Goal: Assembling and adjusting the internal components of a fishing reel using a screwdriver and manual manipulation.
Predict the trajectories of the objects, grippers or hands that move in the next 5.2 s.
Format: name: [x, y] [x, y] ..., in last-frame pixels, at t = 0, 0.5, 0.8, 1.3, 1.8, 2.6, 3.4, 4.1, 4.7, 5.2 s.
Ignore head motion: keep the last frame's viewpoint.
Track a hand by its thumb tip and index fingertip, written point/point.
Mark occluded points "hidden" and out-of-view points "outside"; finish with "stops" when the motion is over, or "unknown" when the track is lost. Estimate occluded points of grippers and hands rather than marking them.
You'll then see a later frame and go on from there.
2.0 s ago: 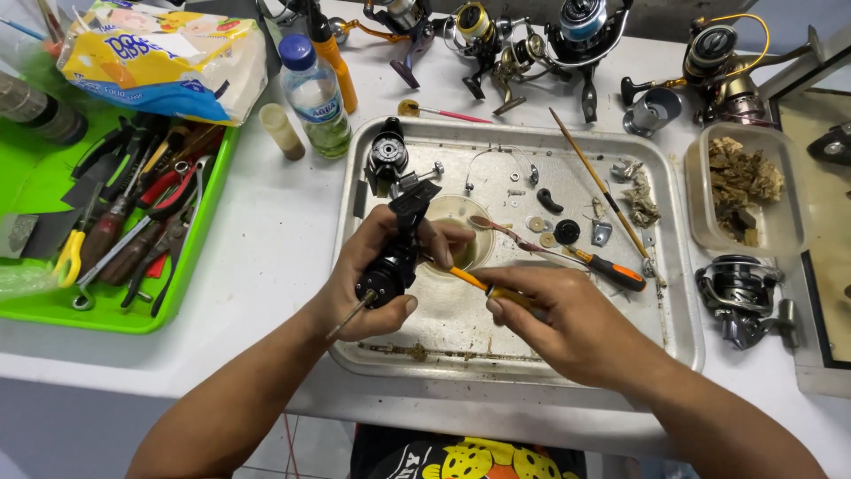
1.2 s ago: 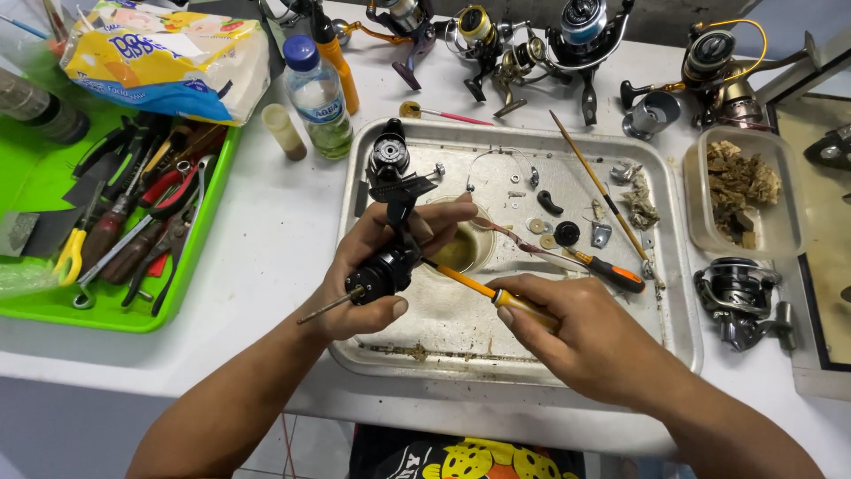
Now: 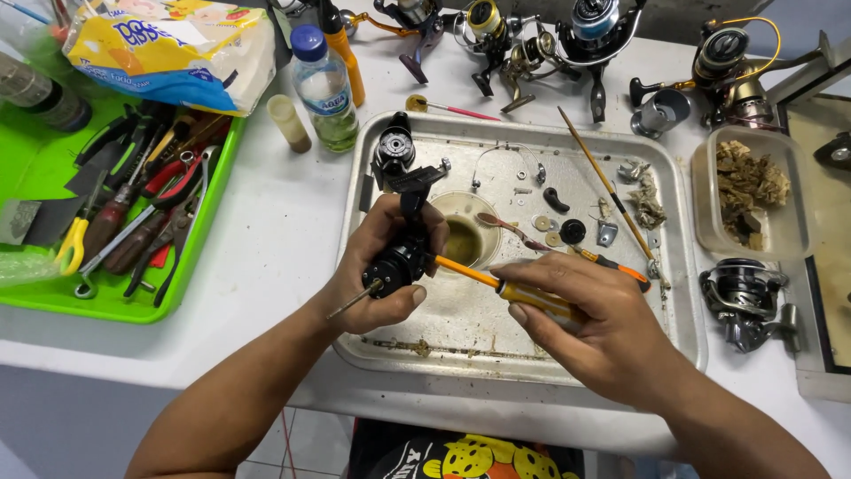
black fishing reel body: [399, 259] [403, 263] [400, 254] [395, 251] [399, 248] [404, 241] [399, 236] stops
yellow and white screwdriver: [516, 293] [506, 291] [507, 290] [513, 279] [526, 266] [528, 281] [508, 292] [510, 289] [507, 287] [511, 283]
left hand: [421, 290]/[433, 223] [423, 287]/[435, 228] [422, 283]/[431, 217] [417, 278]/[424, 214] [425, 271]/[429, 199] [393, 235]/[429, 164] [406, 241]/[422, 168] stops
right hand: [516, 311]/[497, 273] [509, 306]/[491, 282] [517, 300]/[498, 266] [557, 277]/[539, 246] [554, 298]/[576, 243] [560, 289]/[565, 266] [547, 309]/[545, 282] [550, 324]/[555, 265] [554, 303]/[548, 253] [537, 301]/[566, 238]

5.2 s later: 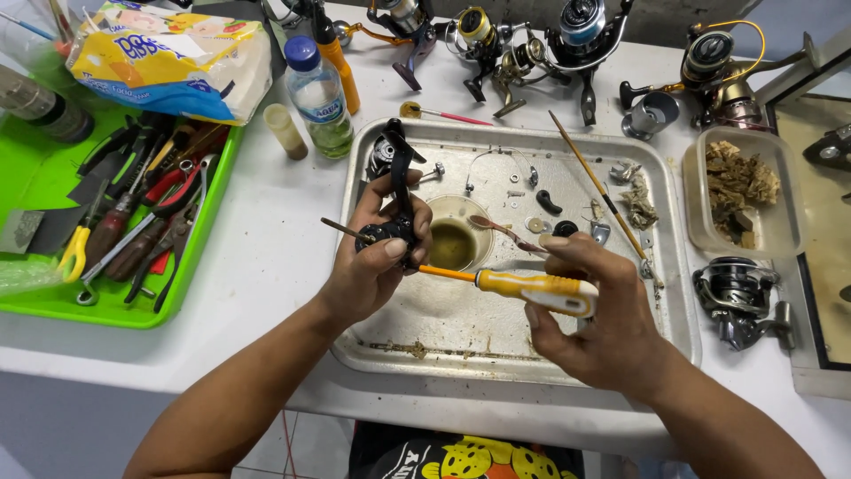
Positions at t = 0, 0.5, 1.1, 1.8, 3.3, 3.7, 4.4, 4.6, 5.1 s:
left hand: [400, 246]/[416, 173] [398, 242]/[420, 177] [399, 236]/[431, 183] [409, 247]/[428, 183] [338, 273]/[420, 178] [335, 258]/[420, 179] [340, 246]/[422, 179] [340, 245]/[422, 178] [332, 232]/[406, 166]
right hand: [528, 300]/[554, 238] [538, 297]/[535, 268] [542, 295]/[539, 269] [550, 315]/[546, 282] [550, 304]/[552, 265] [544, 300]/[546, 250] [524, 312]/[543, 250] [553, 286]/[533, 252] [520, 302]/[535, 238]

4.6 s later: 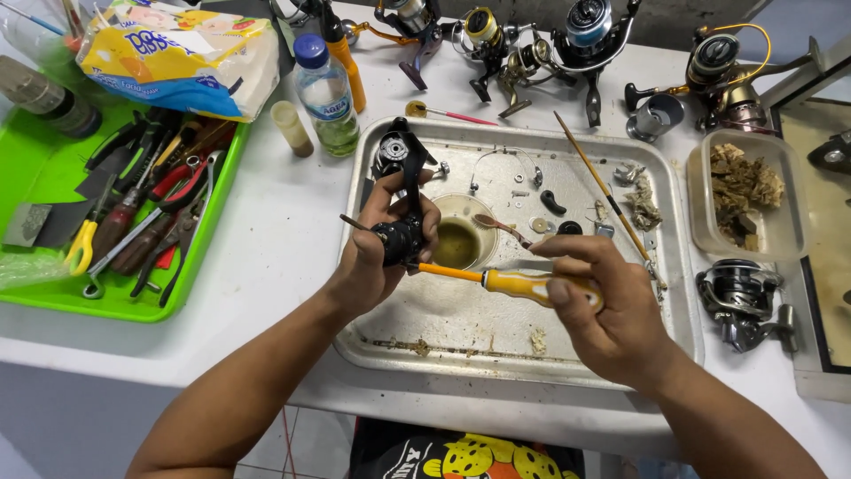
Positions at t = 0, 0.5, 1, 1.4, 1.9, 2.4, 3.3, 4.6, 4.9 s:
black fishing reel body: [402, 238] [390, 228] [390, 228] [391, 229] [393, 231] [392, 232] [393, 234] [394, 251] [398, 255]
yellow and white screwdriver: [505, 282] [497, 275] [498, 272] [498, 271] [499, 271] [499, 273] [502, 272] [514, 261] [523, 265]
left hand: [347, 240]/[428, 176] [339, 227]/[412, 164] [344, 225]/[412, 164] [341, 224]/[412, 163] [343, 224]/[416, 167] [352, 230]/[413, 165] [355, 229]/[413, 165] [426, 276]/[419, 181] [429, 284]/[429, 188]
right hand: [558, 284]/[538, 251] [525, 300]/[540, 236] [522, 288]/[524, 250] [530, 280]/[518, 267] [530, 282]/[522, 265] [552, 303]/[546, 234] [541, 271]/[528, 267] [534, 264]/[548, 231] [597, 267]/[599, 216]

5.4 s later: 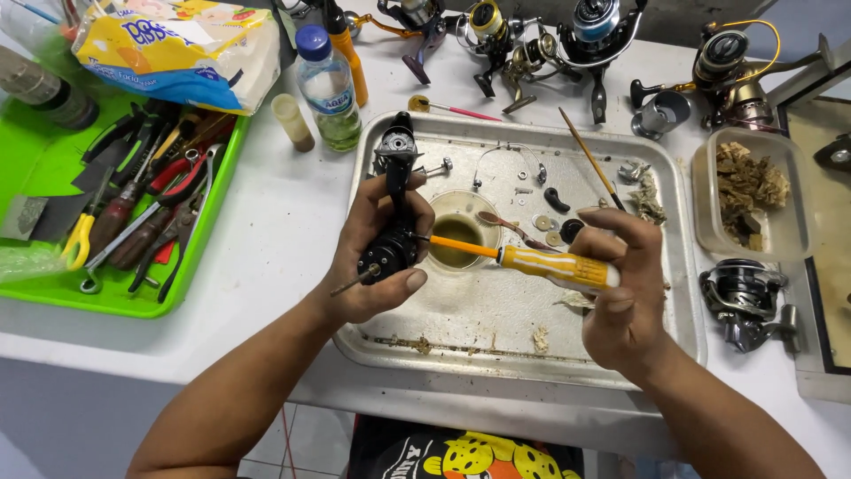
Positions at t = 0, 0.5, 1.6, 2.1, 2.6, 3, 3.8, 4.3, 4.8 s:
black fishing reel body: [392, 249] [393, 252] [387, 232] [386, 227] [387, 229] [390, 231] [392, 226] stops
yellow and white screwdriver: [523, 259] [524, 258] [516, 253] [506, 276] [506, 277] [509, 279] [507, 276] [508, 278] [502, 288]
left hand: [422, 281]/[421, 179] [429, 277]/[419, 178] [416, 251]/[410, 159] [398, 241]/[410, 156] [406, 244]/[412, 157] [416, 247]/[414, 161] [409, 239]/[412, 161] [407, 236]/[419, 163] [400, 232]/[421, 168]
right hand: [628, 296]/[593, 210] [565, 274]/[588, 214] [532, 266]/[540, 244] [522, 284]/[518, 268] [524, 283]/[519, 268] [587, 328]/[565, 238] [557, 290]/[549, 250] [546, 300]/[553, 257] [523, 311]/[545, 276]

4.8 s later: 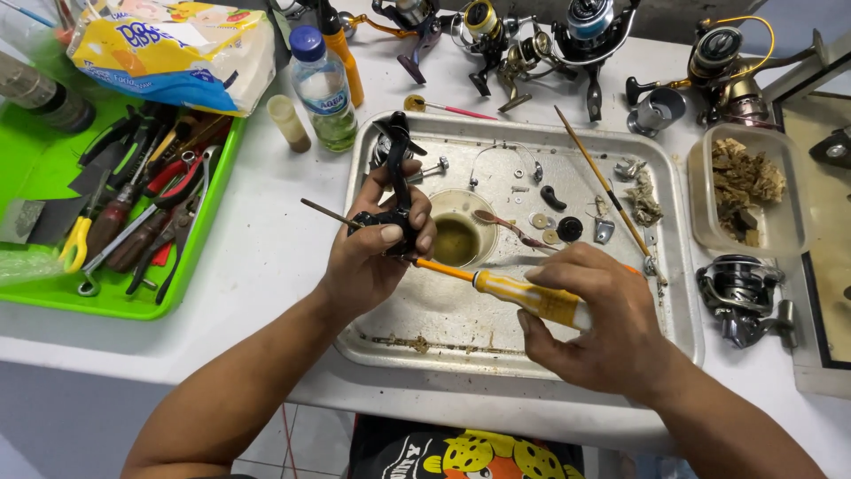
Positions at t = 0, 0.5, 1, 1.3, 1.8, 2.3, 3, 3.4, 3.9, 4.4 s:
black fishing reel body: [394, 229] [405, 242] [408, 242] [411, 247] [408, 244] [411, 244] [404, 248] [407, 248] [405, 245] [397, 237]
yellow and white screwdriver: [499, 286] [517, 286] [510, 294] [508, 309] [508, 306] [522, 300] [517, 307] [518, 312] [517, 304] [557, 286]
left hand: [396, 232]/[416, 167] [397, 245]/[436, 183] [408, 250]/[437, 186] [414, 259]/[447, 197] [409, 260]/[439, 196] [411, 260]/[442, 197] [406, 267]/[438, 203] [407, 265]/[438, 204] [404, 261]/[439, 200] [394, 248]/[423, 185]
right hand: [520, 309]/[540, 274] [552, 308]/[563, 283] [541, 335]/[545, 295] [530, 346]/[537, 316] [527, 349]/[539, 316] [528, 351]/[552, 303] [532, 382]/[557, 295] [543, 358]/[548, 314] [554, 328]/[556, 314] [595, 294]/[598, 270]

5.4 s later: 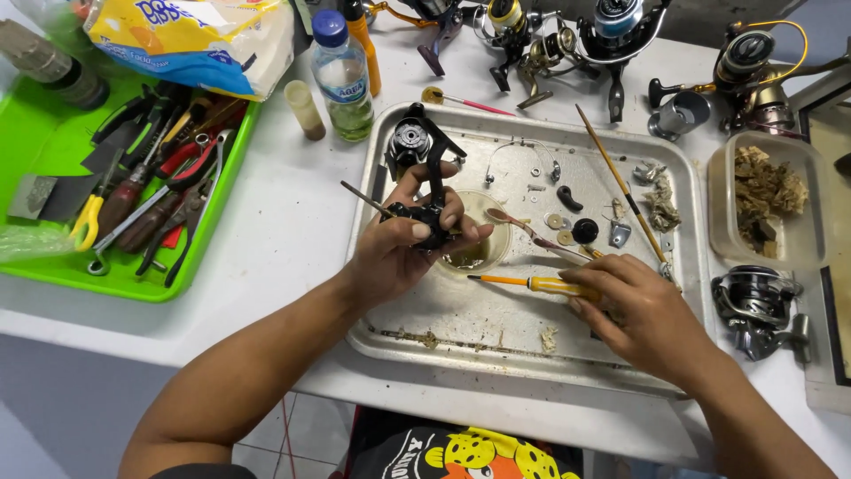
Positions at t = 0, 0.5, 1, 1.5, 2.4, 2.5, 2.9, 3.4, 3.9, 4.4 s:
black fishing reel body: [424, 222] [425, 216] [411, 219] [412, 221] [423, 231] [422, 231] [364, 187] [360, 188] [395, 218] [417, 240]
yellow and white screwdriver: [547, 285] [504, 282] [504, 282] [504, 282] [504, 282] [504, 282] [504, 282] [504, 282] hidden hidden
small plastic cup of solvent: [473, 233] [473, 233] [482, 223] [490, 218] [475, 206] stops
pinkish toothbrush: [536, 238] [536, 238] [539, 228] [545, 223] [538, 220] stops
left hand: [426, 230]/[452, 174] [424, 224]/[453, 158] [405, 226]/[435, 157] [407, 228]/[439, 160] [414, 238]/[448, 170] [412, 238]/[446, 171] [352, 198]/[373, 128] [349, 196]/[372, 126] [390, 230]/[421, 160] [441, 266]/[460, 186]
right hand: [572, 309]/[563, 278] [532, 282]/[533, 256] [519, 258]/[513, 248] [522, 263]/[518, 251] [457, 250]/[457, 242] [459, 249]/[455, 245] [438, 250]/[441, 247] [369, 261]/[394, 273] [436, 237]/[444, 230] [447, 232]/[461, 237]

